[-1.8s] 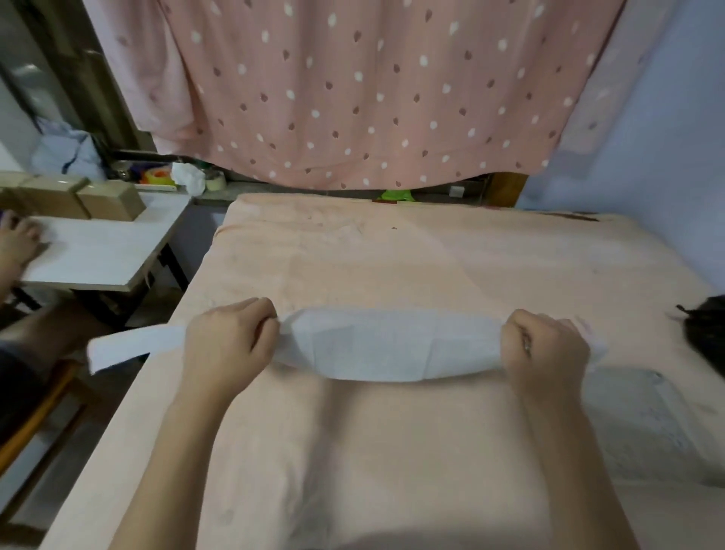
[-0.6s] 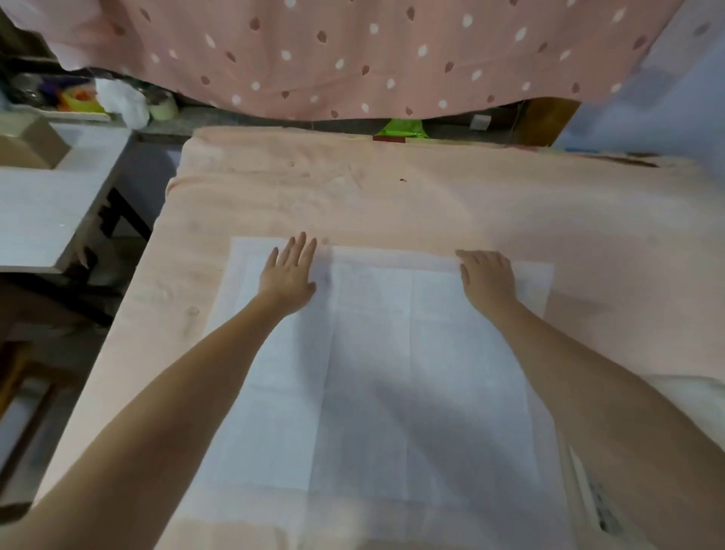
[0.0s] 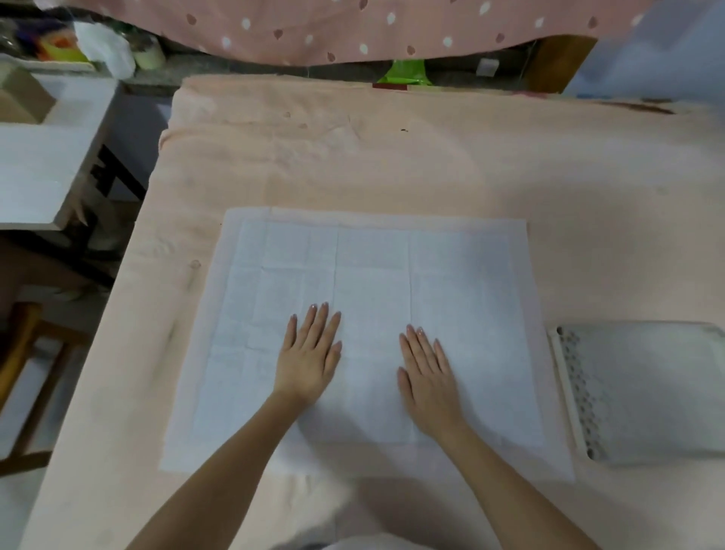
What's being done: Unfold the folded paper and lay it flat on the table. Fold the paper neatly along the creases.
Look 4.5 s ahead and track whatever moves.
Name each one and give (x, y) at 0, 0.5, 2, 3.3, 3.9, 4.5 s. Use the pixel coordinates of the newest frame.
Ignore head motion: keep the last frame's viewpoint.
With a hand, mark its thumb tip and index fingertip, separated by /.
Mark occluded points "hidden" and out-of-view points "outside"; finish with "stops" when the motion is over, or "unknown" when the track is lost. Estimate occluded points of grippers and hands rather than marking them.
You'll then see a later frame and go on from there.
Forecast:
white and gray paper sheet: (369, 335) (370, 343) (369, 359) (368, 308) stops
left hand: (335, 344)/(331, 318) (375, 395)/(367, 363) (323, 486)/(339, 452) (251, 308)/(248, 315) (366, 359)/(360, 330) (344, 353)/(332, 324)
right hand: (404, 367)/(406, 339) (405, 390)/(414, 362) (459, 495)/(438, 453) (510, 325)/(505, 332) (387, 363)/(387, 334) (417, 357)/(427, 331)

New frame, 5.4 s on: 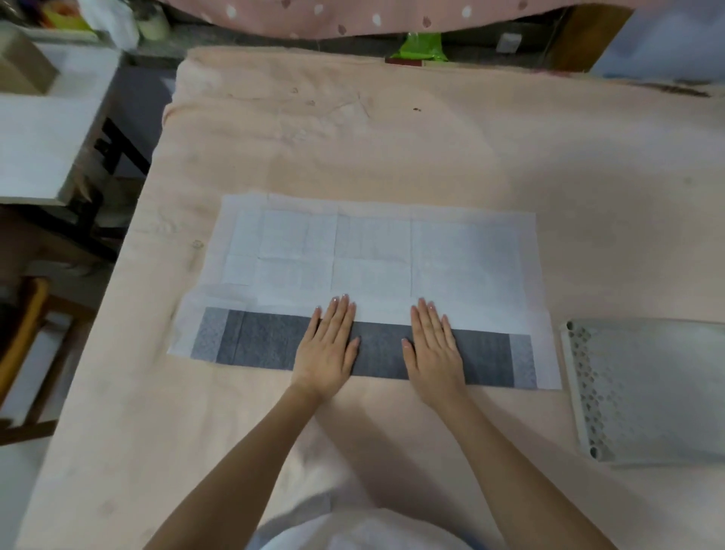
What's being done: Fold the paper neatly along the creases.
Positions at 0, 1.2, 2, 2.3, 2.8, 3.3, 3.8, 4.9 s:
white and gray paper sheet: (370, 293) (370, 290) (370, 292) (370, 293) (371, 290) (372, 321) (371, 328) (364, 326)
left hand: (354, 337)/(347, 307) (315, 271)/(309, 237) (358, 215)/(339, 187) (359, 215)/(348, 208) (323, 211)/(319, 201) (295, 291)/(317, 262) (315, 330)/(317, 300) (369, 294)/(364, 263)
right hand: (410, 339)/(421, 309) (443, 291)/(450, 261) (415, 221)/(421, 204) (418, 224)/(423, 210) (456, 219)/(462, 214) (493, 309)/(465, 282) (454, 343)/(453, 317) (455, 293)/(471, 268)

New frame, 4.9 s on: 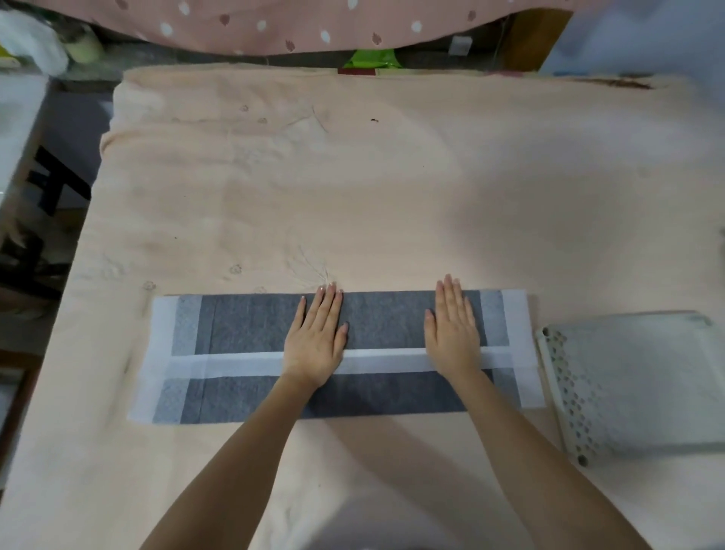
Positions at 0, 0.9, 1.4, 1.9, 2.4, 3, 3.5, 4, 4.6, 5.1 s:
white and gray paper sheet: (340, 356) (351, 356) (349, 356) (350, 356) (356, 363) (343, 365) (374, 365) (393, 356) (406, 353) (406, 355)
left hand: (342, 322)/(333, 289) (350, 324)/(341, 295) (288, 317)/(277, 287) (206, 314)/(192, 288) (190, 305)/(158, 300) (194, 301)/(188, 305) (249, 293)/(246, 306) (284, 302)/(291, 298) (322, 341)/(311, 306) (318, 348)/(307, 317)
right hand: (430, 311)/(444, 282) (370, 319)/(381, 285) (370, 320)/(380, 287) (368, 316)/(381, 285) (165, 399)/(180, 367) (137, 368)/(186, 348) (262, 353)/(256, 365) (326, 353)/(323, 356) (364, 347)/(362, 356) (368, 358)/(380, 344)

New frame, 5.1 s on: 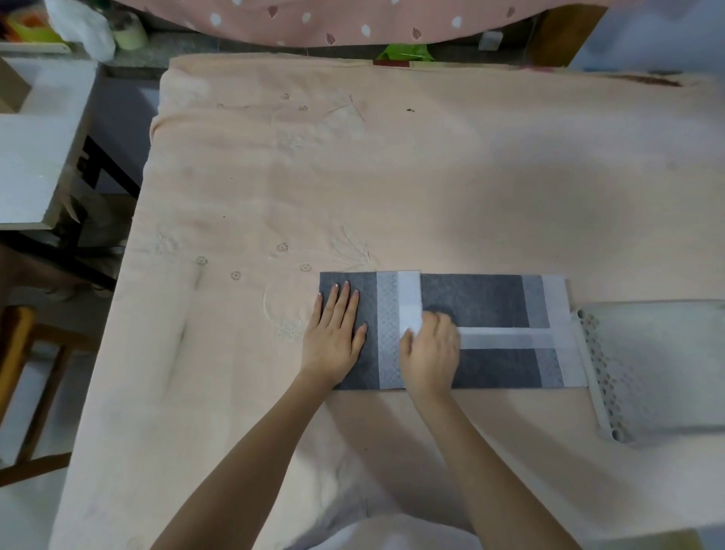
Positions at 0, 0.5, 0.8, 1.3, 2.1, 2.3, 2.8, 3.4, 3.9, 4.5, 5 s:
white and gray paper sheet: (447, 331) (446, 331) (447, 331) (445, 336) (447, 338) (445, 338) (439, 339) (396, 377) (370, 398) (363, 352) (356, 335)
left hand: (363, 323)/(350, 295) (362, 323)/(350, 295) (349, 321)/(328, 294) (371, 342)/(357, 312) (433, 394)/(448, 345) (438, 404)/(465, 365) (410, 364)/(437, 351) (379, 446)/(398, 426) (342, 504)/(372, 468) (336, 385)/(333, 400) (319, 356)/(306, 377)
right hand: (410, 334)/(421, 321) (373, 311)/(384, 281) (409, 306)/(426, 279) (421, 338)/(426, 312) (467, 362)/(482, 332) (472, 368)/(482, 334) (457, 422)/(469, 363) (386, 448)/(391, 439) (455, 460)/(414, 427) (420, 380)/(419, 390) (406, 343)/(429, 368)

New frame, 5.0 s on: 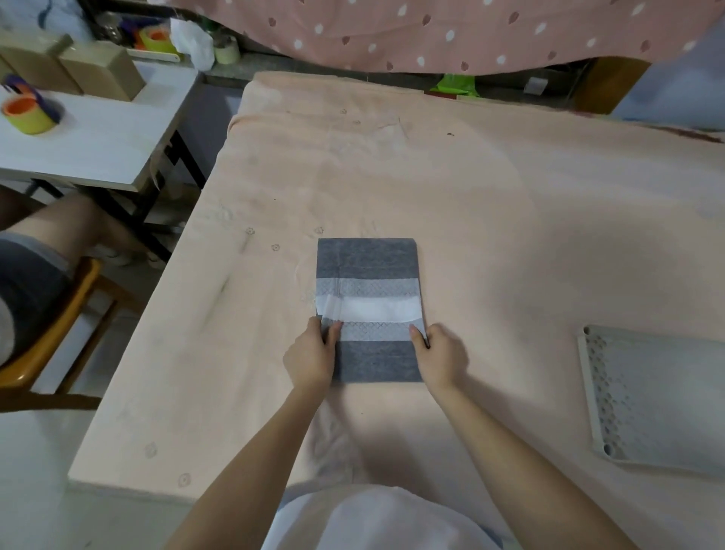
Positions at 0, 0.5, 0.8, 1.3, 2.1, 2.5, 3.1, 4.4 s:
left hand: (334, 321)/(320, 337) (328, 328)/(313, 304) (382, 340)/(373, 313) (374, 339)/(365, 314) (361, 335)/(355, 309) (356, 336)/(340, 309) (342, 330)/(318, 310) (387, 334)/(397, 332)
right hand: (414, 325)/(431, 349) (411, 327)/(429, 339) (411, 328)/(434, 335) (378, 323)/(383, 296) (393, 333)/(407, 308) (396, 331)/(410, 305) (395, 332)/(409, 305) (475, 322)/(463, 315)

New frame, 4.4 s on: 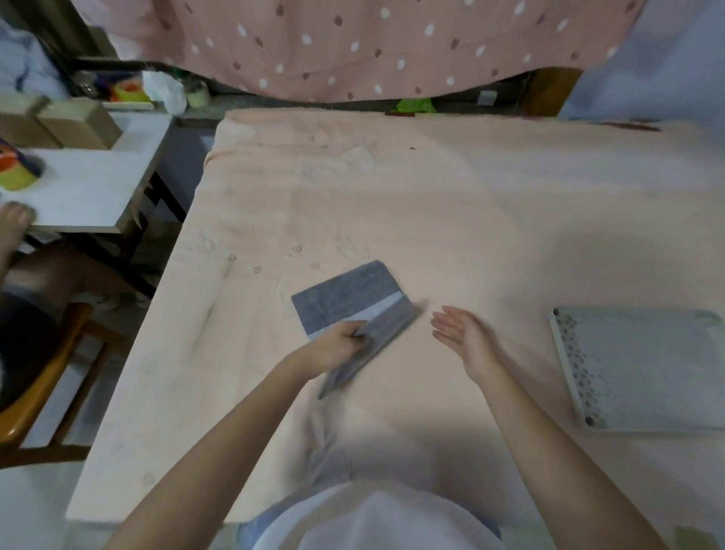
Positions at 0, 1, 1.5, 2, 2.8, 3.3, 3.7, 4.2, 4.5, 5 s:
white and gray paper sheet: (356, 318) (367, 377) (360, 378) (366, 373) (550, 403) (703, 465) outside (716, 379) (674, 371) (645, 369)
left hand: (368, 336)/(378, 335) (305, 371)/(314, 368) (302, 371)/(300, 367) (301, 363)/(308, 368) (488, 351)/(493, 354) (632, 398)/(629, 398) (674, 395)/(667, 396) (646, 349)/(643, 350) (613, 352)/(610, 354) (593, 356)/(574, 355)
right hand: (452, 317)/(441, 312) (416, 373)/(411, 362) (422, 369)/(415, 360) (433, 371)/(425, 359) (644, 450)/(629, 433) outside outside outside outside (711, 357)/(699, 356)

